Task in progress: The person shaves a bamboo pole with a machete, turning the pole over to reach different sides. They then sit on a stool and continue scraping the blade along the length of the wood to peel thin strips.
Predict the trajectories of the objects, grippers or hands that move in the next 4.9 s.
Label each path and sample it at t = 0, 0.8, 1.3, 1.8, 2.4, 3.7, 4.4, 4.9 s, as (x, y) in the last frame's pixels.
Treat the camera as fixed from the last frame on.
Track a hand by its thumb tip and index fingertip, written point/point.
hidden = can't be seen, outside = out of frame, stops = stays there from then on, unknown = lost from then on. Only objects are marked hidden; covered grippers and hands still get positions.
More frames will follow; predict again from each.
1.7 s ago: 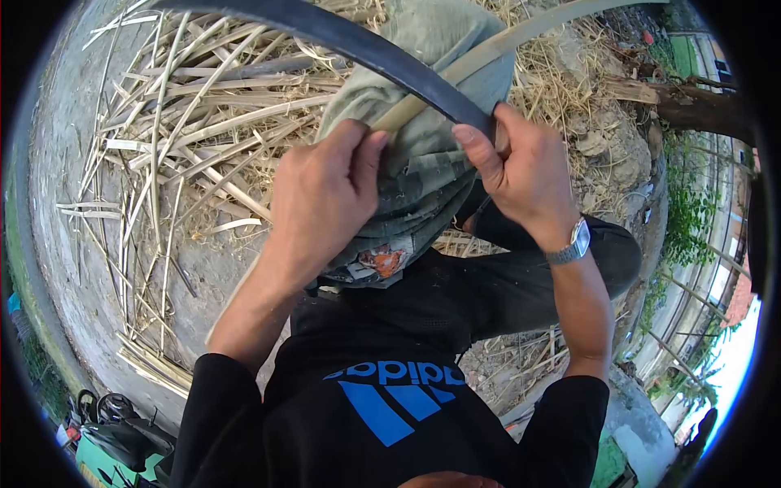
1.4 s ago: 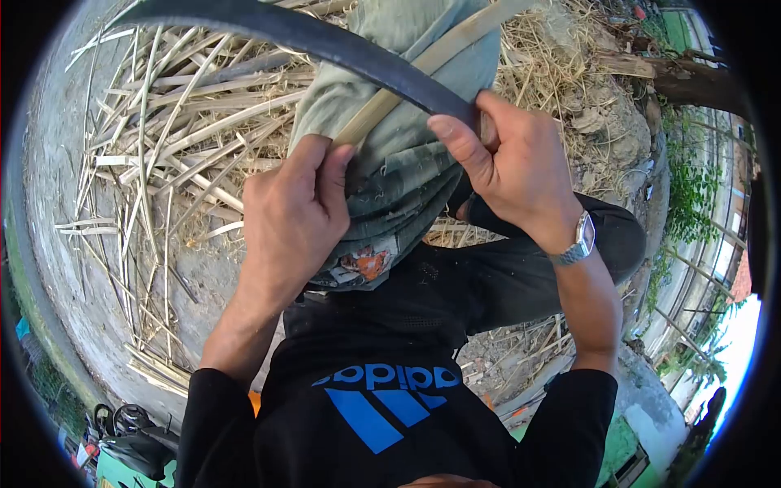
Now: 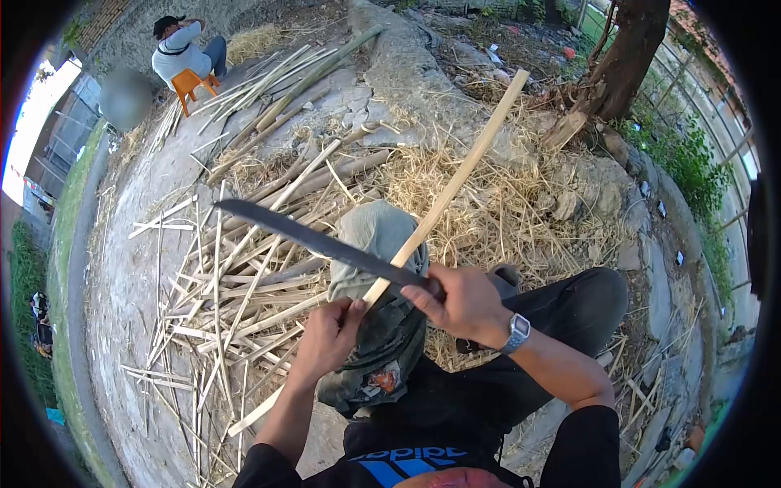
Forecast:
long dark machete with wooden handle: (339, 251) (345, 231) (349, 231) (418, 138) (424, 111) (575, 100) (463, 139) (468, 149)
long flat bamboo strip: (398, 264) (379, 267) (383, 270) (384, 263) (385, 257) (341, 260) (356, 279) (359, 275)
left hand: (361, 299)/(353, 319) (358, 288)/(358, 317) (360, 289)/(359, 318) (354, 299)/(357, 327) (352, 312)/(350, 336) (296, 331)/(299, 344) (301, 322)/(293, 329) (306, 314)/(300, 321)
right hand: (407, 293)/(433, 289) (396, 263)/(429, 255) (400, 268)/(432, 266) (438, 185)/(460, 208) (458, 153)/(481, 180) (563, 119)/(546, 144) (502, 179)/(507, 202) (482, 197)/(478, 217)

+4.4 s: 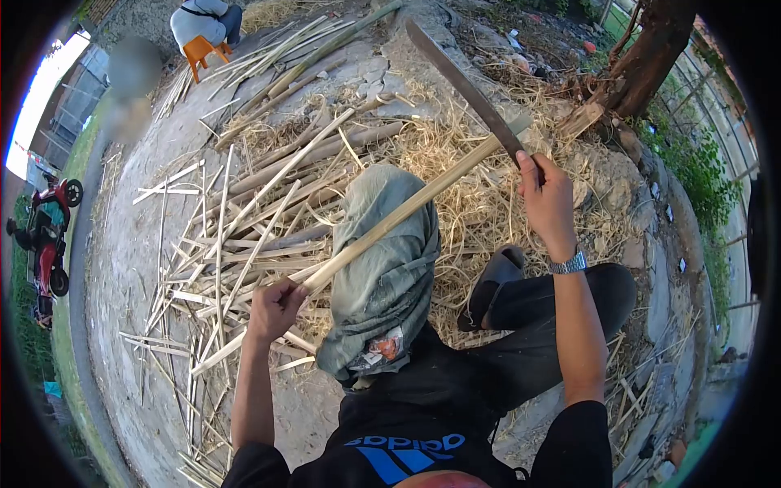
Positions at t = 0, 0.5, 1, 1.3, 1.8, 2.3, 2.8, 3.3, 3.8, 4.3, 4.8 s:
long dark machete with wooden handle: (483, 110) (488, 120) (421, 151) (491, 136) (389, 181) (401, 163) (508, 129) (557, 130) (404, 181) (380, 201) (386, 194)
long flat bamboo strip: (364, 244) (367, 239) (379, 227) (387, 219) (388, 221) (391, 220) (375, 228) (374, 234) (378, 232) (376, 235) (383, 226)
left hand: (304, 285)/(296, 293) (311, 277)/(303, 284) (339, 256)/(328, 266) (345, 250)/(332, 262) (353, 245)/(340, 256) (356, 247)/(344, 257) (313, 272)/(301, 281) (315, 272)/(301, 282) (301, 292)/(291, 292) (289, 299)/(282, 304) (316, 277)/(306, 283)
right hand: (521, 152)/(523, 176) (499, 168)/(493, 189) (450, 210)/(450, 221) (492, 184)/(488, 203) (430, 227)/(436, 238) (445, 214)/(452, 228) (513, 159)/(515, 185) (553, 152)/(548, 179) (449, 226)/(461, 246) (424, 246)/(434, 257) (439, 232)/(447, 245)

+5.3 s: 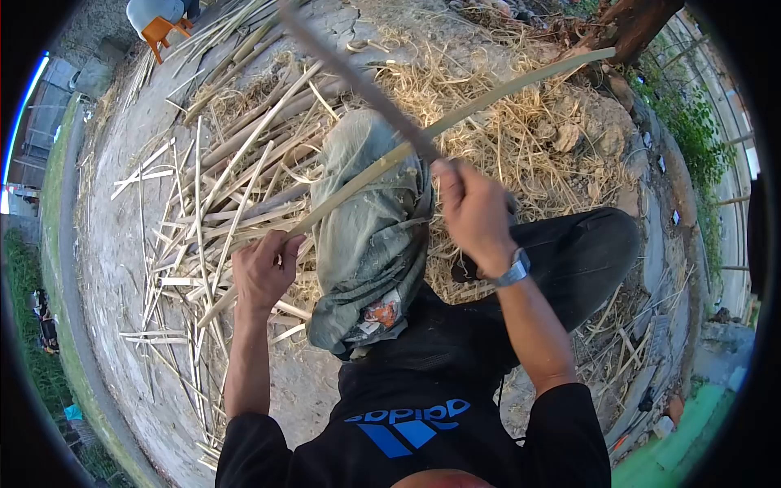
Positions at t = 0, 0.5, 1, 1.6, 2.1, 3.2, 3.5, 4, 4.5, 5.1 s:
long dark machete with wooden handle: (384, 106) (367, 144) (437, 88) (522, 58) (416, 95) (479, 100) (416, 102) (465, 95) (405, 120) (533, 74)
long flat bamboo strip: (376, 171) (378, 166) (383, 154) (384, 160) (386, 161) (377, 176) (380, 160) (399, 159) (414, 154) (401, 121)
left hand: (293, 229)/(284, 237) (316, 224)/(301, 238) (294, 219)/(281, 247) (296, 217)/(281, 244) (302, 212)/(291, 239) (214, 263)/(208, 291) (238, 231)/(241, 258) (253, 213)/(259, 238) (293, 207)/(294, 234) (381, 211)/(383, 214)
right hand: (438, 162)/(448, 177) (427, 190)/(433, 201) (476, 134)/(478, 155) (518, 96)/(500, 116) (441, 148)/(445, 165) (495, 140)/(487, 166) (438, 156)/(442, 170) (477, 135)/(470, 170) (442, 170)/(428, 207) (473, 166)/(483, 171)

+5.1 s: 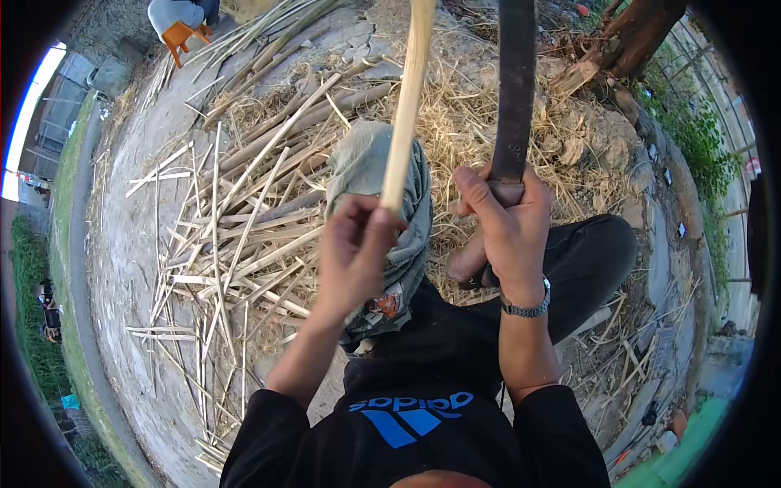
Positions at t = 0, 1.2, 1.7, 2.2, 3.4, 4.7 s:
long dark machete with wooden handle: (515, 85) (505, 76) (436, 122) (353, 186) (383, 133) (552, 65)
long flat bamboo strip: (405, 128) (334, 168) (362, 170) (356, 204) (369, 191) (355, 183)
left hand: (386, 204)/(389, 209) (277, 183)/(278, 173) (329, 227)/(333, 236) (336, 232)/(341, 242) (339, 242)/(341, 254) (327, 227)/(337, 241)
right hand: (464, 164)/(475, 171) (520, 169)/(533, 151) (461, 250)/(467, 217) (411, 250)/(415, 223) (454, 137)/(478, 145) (515, 93)/(530, 113)

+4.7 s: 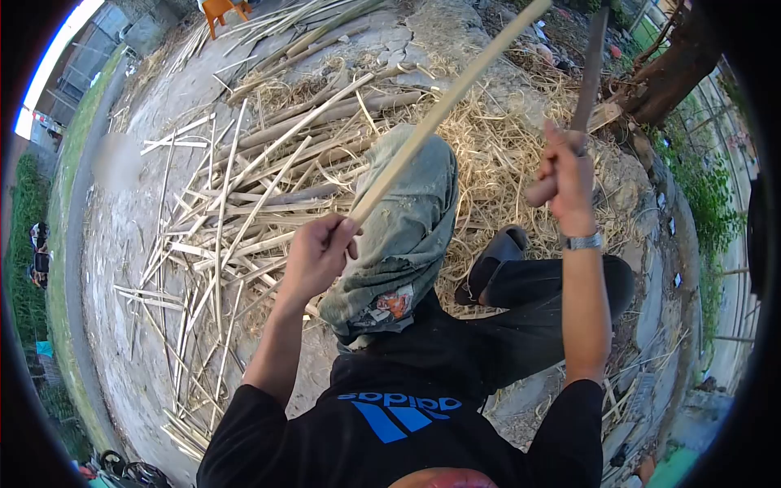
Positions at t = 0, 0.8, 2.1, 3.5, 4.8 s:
long dark machete with wooden handle: (586, 104) (528, 108) (365, 197) (408, 128) (407, 161)
long flat bamboo strip: (384, 181) (384, 199) (391, 197) (386, 217) (395, 203)
left hand: (350, 217)/(357, 233) (356, 241)/(360, 242) (385, 226)/(386, 233) (380, 247)/(384, 254) (335, 311)/(340, 320)
right hand: (548, 124)/(558, 145) (479, 147)/(494, 178) (414, 236)/(444, 236) (438, 170)/(466, 176) (469, 168)/(492, 174)

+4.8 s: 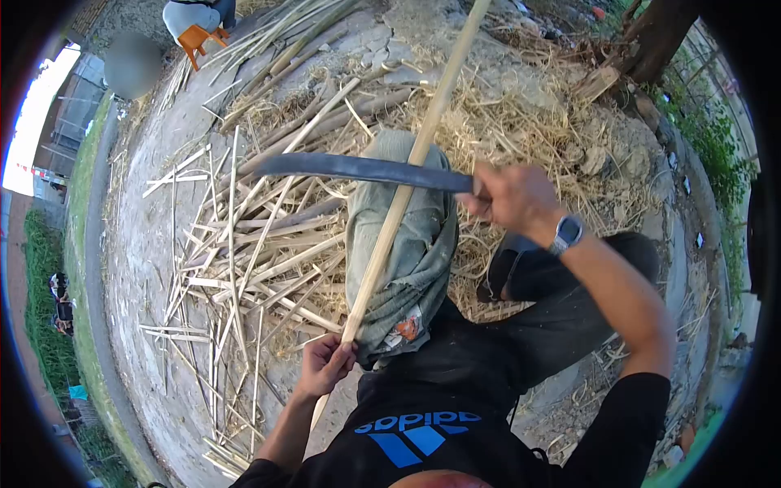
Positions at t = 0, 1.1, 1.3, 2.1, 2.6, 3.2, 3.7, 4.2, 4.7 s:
long dark machete with wooden handle: (397, 173) (562, 51) (571, 55) (386, 167) (355, 201) (388, 154) (406, 121) (482, 116) (393, 176)
long flat bamboo strip: (394, 217) (430, 208) (430, 201) (376, 253) (377, 254) (381, 259) (372, 267) (359, 292) (362, 290)
left hand: (348, 338)/(355, 345) (313, 361)/(317, 366) (326, 319)/(322, 308) (375, 263)/(376, 254) (381, 251)/(378, 244) (385, 266)/(384, 253) (374, 273)/(370, 255) (356, 303)/(357, 295) (361, 290)/(356, 282)
right hand: (465, 171)/(492, 171) (523, 76)/(521, 75) (517, 85)/(538, 92) (435, 236)/(471, 231) (416, 234)/(449, 215) (445, 196)/(475, 202) (463, 164)/(494, 176) (522, 161)/(541, 185) (452, 231)/(478, 237)

